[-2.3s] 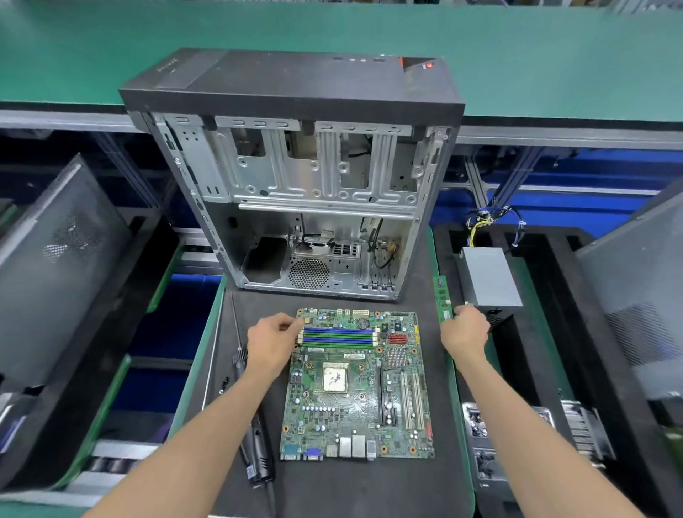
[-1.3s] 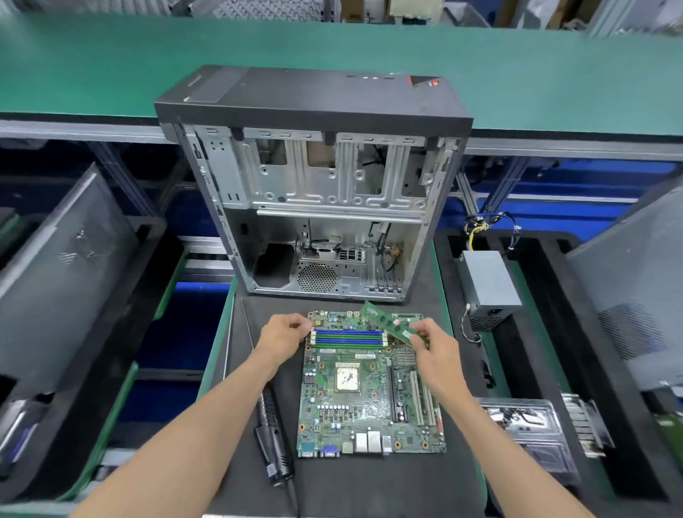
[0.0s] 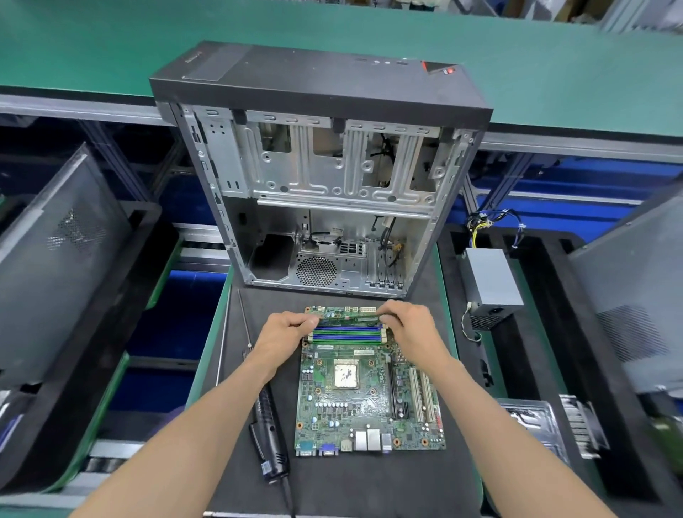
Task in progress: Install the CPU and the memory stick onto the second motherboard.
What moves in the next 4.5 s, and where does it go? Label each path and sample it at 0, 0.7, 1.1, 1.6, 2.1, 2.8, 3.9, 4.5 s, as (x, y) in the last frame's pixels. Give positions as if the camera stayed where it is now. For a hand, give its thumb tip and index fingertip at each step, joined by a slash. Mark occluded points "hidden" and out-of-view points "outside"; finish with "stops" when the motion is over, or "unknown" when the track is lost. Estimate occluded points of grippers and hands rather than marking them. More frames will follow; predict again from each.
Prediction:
left hand: (317, 317)/(324, 316) (317, 318)/(324, 317) (317, 318)/(322, 317) (317, 322)/(317, 318) (326, 320)/(315, 321) (328, 317)/(303, 323) (326, 317)/(312, 332) (326, 314)/(308, 328)
right hand: (386, 311)/(379, 311) (389, 316)/(379, 318) (387, 319)/(379, 324) (373, 318)/(377, 320) (371, 316)/(392, 322) (371, 317)/(394, 320) (370, 316)/(392, 325) (387, 330)/(394, 345)

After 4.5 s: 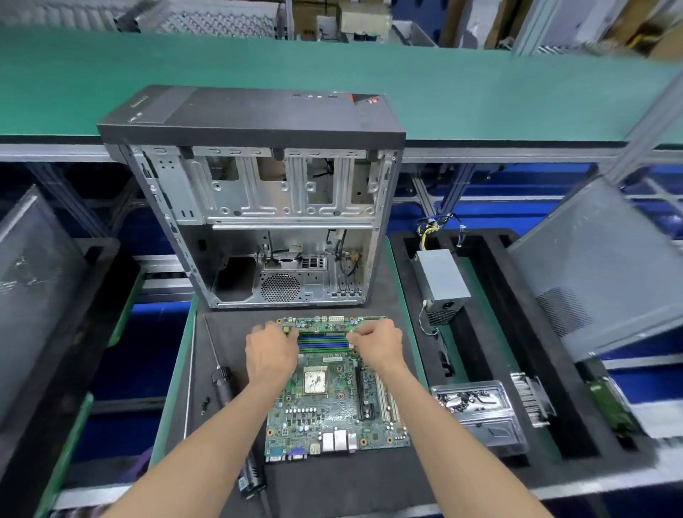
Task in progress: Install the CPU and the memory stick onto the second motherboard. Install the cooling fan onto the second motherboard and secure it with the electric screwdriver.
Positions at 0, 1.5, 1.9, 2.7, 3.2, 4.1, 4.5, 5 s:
black cooling fan with heatsink: (533, 398) (535, 386) (543, 334) (366, 335) (312, 335) (316, 360) stops
left hand: (293, 326)/(277, 342) (470, 364)/(475, 356) (483, 336)/(482, 327) (344, 346)/(345, 318) (257, 325)/(265, 319) (272, 363)/(274, 359) stops
right hand: (351, 334)/(358, 347) (527, 398)/(547, 386) (532, 350)/(561, 320) (356, 369)/(368, 309) (309, 371)/(320, 314) (315, 392)/(320, 330) (314, 390)/(319, 329) (312, 396)/(321, 329)

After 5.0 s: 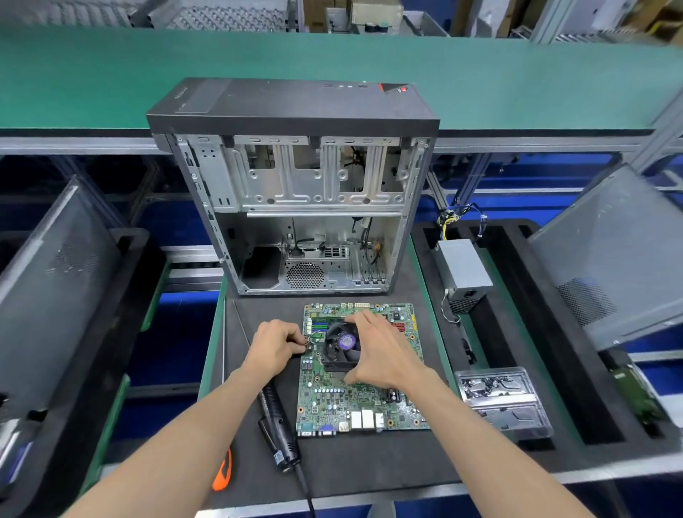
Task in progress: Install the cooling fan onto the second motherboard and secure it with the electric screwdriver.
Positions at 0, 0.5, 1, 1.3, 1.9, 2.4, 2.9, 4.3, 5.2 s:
black cooling fan with heatsink: (345, 345) (343, 355) (339, 355) (338, 355) (340, 356) (347, 359) stops
left hand: (301, 350)/(303, 348) (302, 348)/(303, 345) (303, 347)/(302, 346) (302, 346)/(301, 346) (304, 328)/(314, 325) (362, 378)/(369, 316) (362, 380)/(371, 320) (354, 383)/(372, 320) (349, 381)/(356, 340)
right hand: (341, 377)/(348, 314) (341, 389)/(343, 329) (338, 388)/(340, 329) (336, 387)/(337, 330) (336, 400)/(338, 325) (377, 376)/(397, 331) (381, 380)/(400, 331) stops

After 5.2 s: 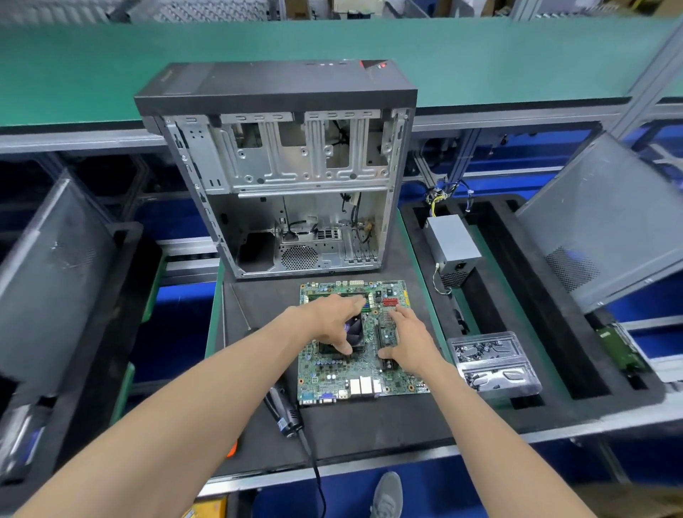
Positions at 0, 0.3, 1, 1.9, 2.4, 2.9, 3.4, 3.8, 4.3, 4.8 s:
black corded electric screwdriver: (280, 403) (280, 403) (280, 403) (280, 403) (273, 390) (273, 388) (272, 367) (273, 279) (284, 228) (300, 217)
left hand: (347, 351)/(351, 313) (347, 352)/(363, 297) (329, 346)/(321, 319) (279, 326)/(279, 306) (224, 358)/(234, 353) (230, 356)/(234, 355) (251, 340)/(264, 308) (269, 320)/(271, 316) (306, 322)/(307, 334) (306, 322)/(310, 319)
right hand: (378, 351)/(392, 305) (378, 350)/(392, 305) (349, 349)/(346, 305) (343, 344)/(325, 307) (295, 379)/(258, 373) (280, 382)/(258, 379) (300, 361)/(254, 364) (241, 302)/(255, 289) (259, 214)/(269, 211) (291, 185)/(290, 198)

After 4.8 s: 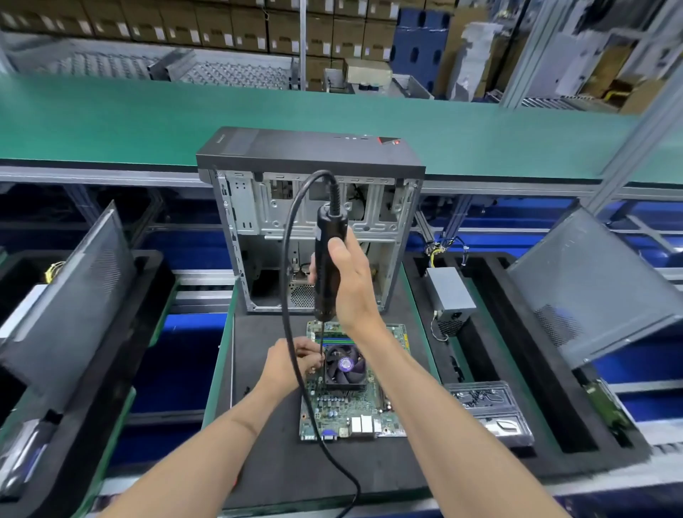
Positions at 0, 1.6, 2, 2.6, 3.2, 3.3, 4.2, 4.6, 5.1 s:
black corded electric screwdriver: (329, 263) (319, 307) (317, 305) (341, 292) (413, 275) (413, 276) (398, 276) stops
left hand: (313, 358)/(317, 355) (317, 389)/(315, 387) (318, 389)/(315, 387) (319, 389)/(318, 384) (371, 385)/(366, 342) (372, 384)/(365, 342) (372, 385)/(365, 348) (371, 385)/(366, 336) (372, 385)/(369, 340)
right hand: (324, 237)/(320, 246) (300, 323)/(286, 304) (300, 324)/(282, 302) (324, 313)/(310, 293) (391, 288)/(386, 272) (391, 289)/(385, 273) (380, 290)/(372, 274) stops

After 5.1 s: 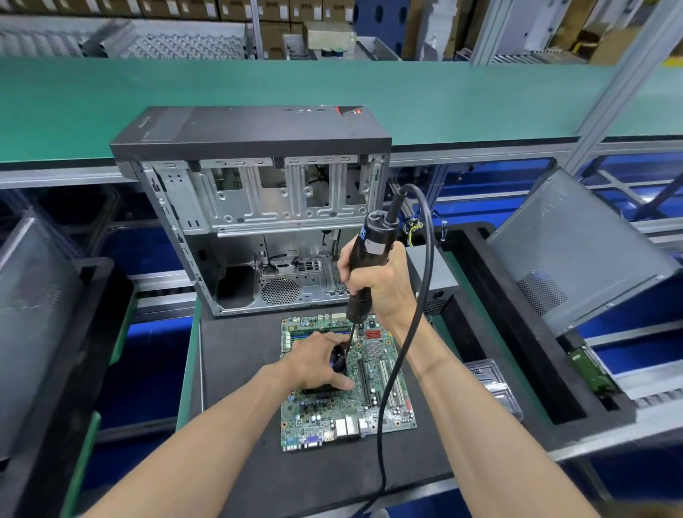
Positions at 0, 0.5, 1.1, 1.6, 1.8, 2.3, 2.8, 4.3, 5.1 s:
black corded electric screwdriver: (368, 268) (394, 284) (382, 296) (380, 295) (371, 298) (373, 295) (374, 295) (308, 262) (288, 268)
left hand: (355, 384)/(349, 334) (356, 383)/(359, 345) (356, 385)/(350, 376) (355, 385)/(353, 376) (356, 386)/(354, 374) (356, 384)/(353, 374) (356, 385)/(354, 374) (296, 362)/(294, 357) (298, 363)/(295, 357)
right hand: (349, 287)/(342, 270) (369, 303)/(358, 281) (359, 313)/(349, 294) (356, 315)/(346, 295) (354, 325)/(337, 304) (355, 318)/(345, 299) (355, 321)/(344, 301) (291, 285)/(277, 264) (274, 296)/(264, 278)

